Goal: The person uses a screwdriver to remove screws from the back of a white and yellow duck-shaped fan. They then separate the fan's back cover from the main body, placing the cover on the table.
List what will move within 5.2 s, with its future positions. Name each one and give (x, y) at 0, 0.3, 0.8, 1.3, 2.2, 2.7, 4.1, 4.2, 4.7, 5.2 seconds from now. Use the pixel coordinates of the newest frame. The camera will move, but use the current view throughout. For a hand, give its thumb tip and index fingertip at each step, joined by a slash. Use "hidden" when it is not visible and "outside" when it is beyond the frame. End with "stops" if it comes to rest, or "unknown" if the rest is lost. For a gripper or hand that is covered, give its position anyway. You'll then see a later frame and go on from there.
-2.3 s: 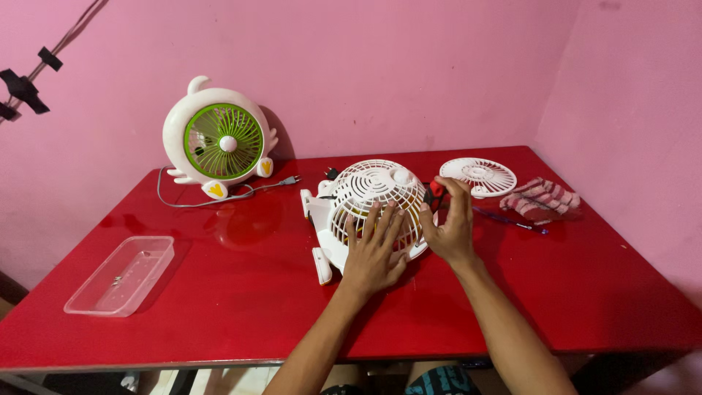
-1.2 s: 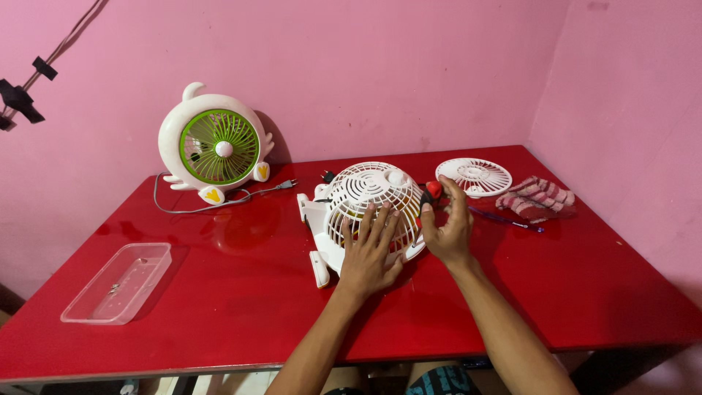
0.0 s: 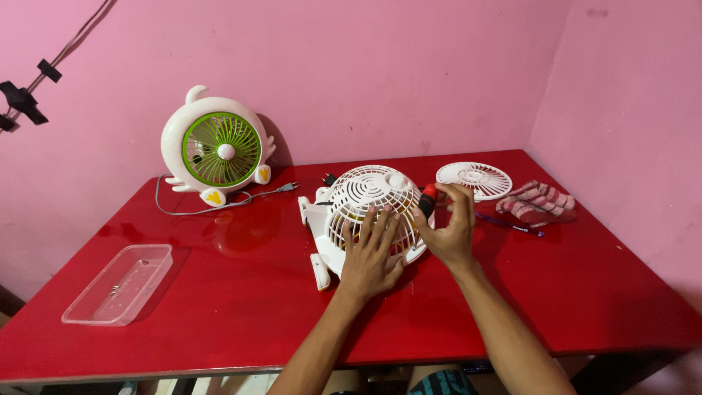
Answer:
red and black screwdriver: (426, 204) (429, 204) (429, 203) (431, 202) (429, 204) (451, 198) (459, 195) (457, 195) (431, 183) (448, 180)
left hand: (400, 264)/(396, 215) (399, 262)/(395, 215) (399, 261)/(396, 216) (400, 262)/(396, 215) (404, 277)/(395, 218) (398, 276)/(393, 214) (388, 259)/(377, 216) (399, 259)/(392, 219) (406, 262)/(404, 223) (404, 261)/(401, 223)
right hand: (418, 209)/(439, 188) (422, 206)/(440, 182) (423, 206)/(435, 184) (426, 205)/(442, 183) (418, 205)/(437, 182) (452, 198)/(471, 179) (452, 190)/(476, 177) (449, 190)/(473, 176) (421, 181)/(437, 159) (444, 175)/(463, 154)

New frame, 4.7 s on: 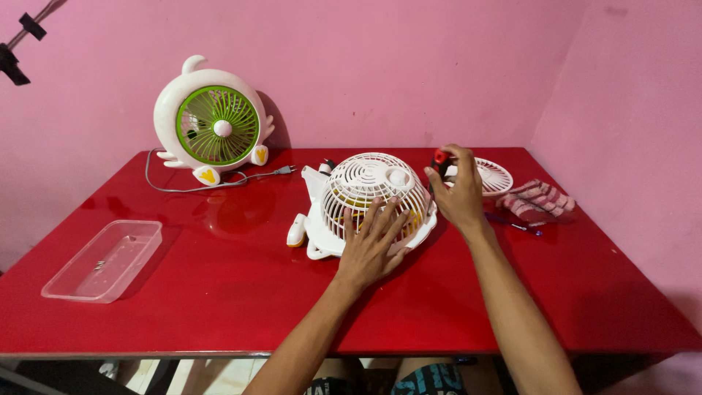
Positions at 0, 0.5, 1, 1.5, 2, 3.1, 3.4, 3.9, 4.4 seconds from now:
red and black screwdriver: (437, 172) (454, 170) (430, 181) (440, 182) (443, 184) (445, 180) stops
right hand: (427, 169)/(445, 148) (450, 164)/(472, 144) (415, 180)/(434, 164) (429, 176)/(448, 166) (431, 176)/(449, 161) (444, 177)/(452, 158) (444, 174)/(455, 157) (448, 175)/(454, 157) (444, 173)/(460, 153)

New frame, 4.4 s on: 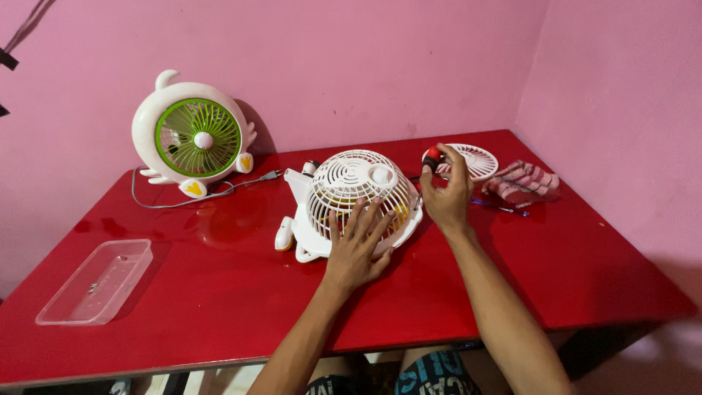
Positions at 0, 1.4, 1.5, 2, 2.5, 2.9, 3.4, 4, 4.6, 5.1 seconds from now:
right hand: (426, 166)/(440, 145) (428, 171)/(439, 155) (425, 169)/(439, 154) (425, 167)/(436, 152) (431, 167)/(436, 150) (431, 168)/(437, 150) (427, 168)/(434, 145) (410, 166)/(424, 144) (408, 169)/(423, 148) (411, 167)/(428, 151)

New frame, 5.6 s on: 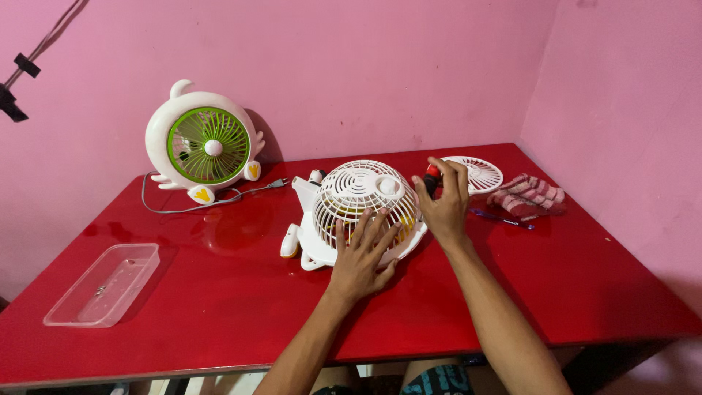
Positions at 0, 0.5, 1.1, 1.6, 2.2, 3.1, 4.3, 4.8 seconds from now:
red and black screwdriver: (429, 184) (431, 184) (432, 180) (432, 179) (460, 176) (455, 178) (441, 182) (432, 189)
left hand: (393, 264)/(399, 225) (393, 262)/(398, 223) (394, 263)/(399, 224) (394, 262)/(399, 225) (392, 256)/(392, 228) (357, 233)/(343, 222) (377, 272)/(379, 222) (370, 270)/(372, 222)
right hand: (415, 179)/(431, 161) (420, 179)/(439, 163) (430, 178)/(441, 154) (432, 177)/(438, 155) (474, 167)/(499, 151) (463, 169)/(484, 152) (452, 173)/(471, 154) (439, 178)/(452, 159)

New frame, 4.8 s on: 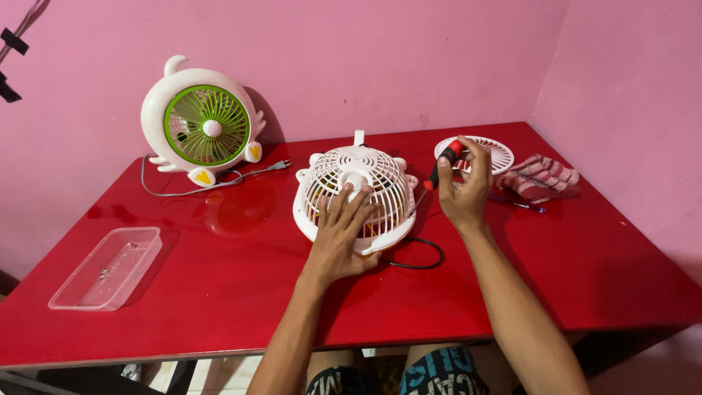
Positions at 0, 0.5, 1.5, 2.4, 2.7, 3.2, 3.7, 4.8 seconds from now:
red and black screwdriver: (438, 171) (433, 172) (420, 171) (433, 169) (437, 173) (425, 184) (391, 203) (410, 192)
left hand: (372, 255)/(375, 206) (375, 255)/(374, 208) (375, 254)/(374, 208) (373, 254)/(369, 198) (364, 265)/(352, 195) (372, 267)/(360, 200) (378, 262)/(364, 199) (377, 257)/(379, 207)
right hand: (445, 160)/(460, 140) (438, 160)/(454, 141) (424, 168)/(428, 135) (429, 165)/(444, 137) (440, 167)/(455, 140) (426, 174)/(446, 150) (389, 195)/(403, 167) (411, 178)/(414, 154)

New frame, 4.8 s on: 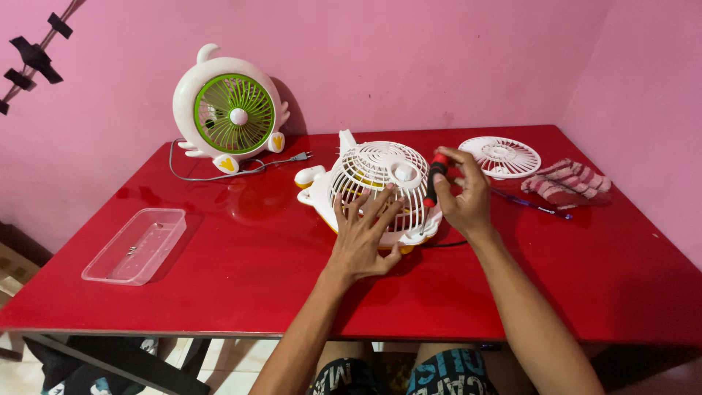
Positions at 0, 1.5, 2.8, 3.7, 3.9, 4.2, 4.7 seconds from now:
red and black screwdriver: (433, 187) (440, 180) (445, 178) stops
right hand: (436, 173)/(440, 148) (449, 167)/(451, 143) (445, 161)/(459, 146) (444, 163)/(463, 149) (451, 161)/(464, 142) (441, 166)/(461, 148) (443, 165)/(460, 147)

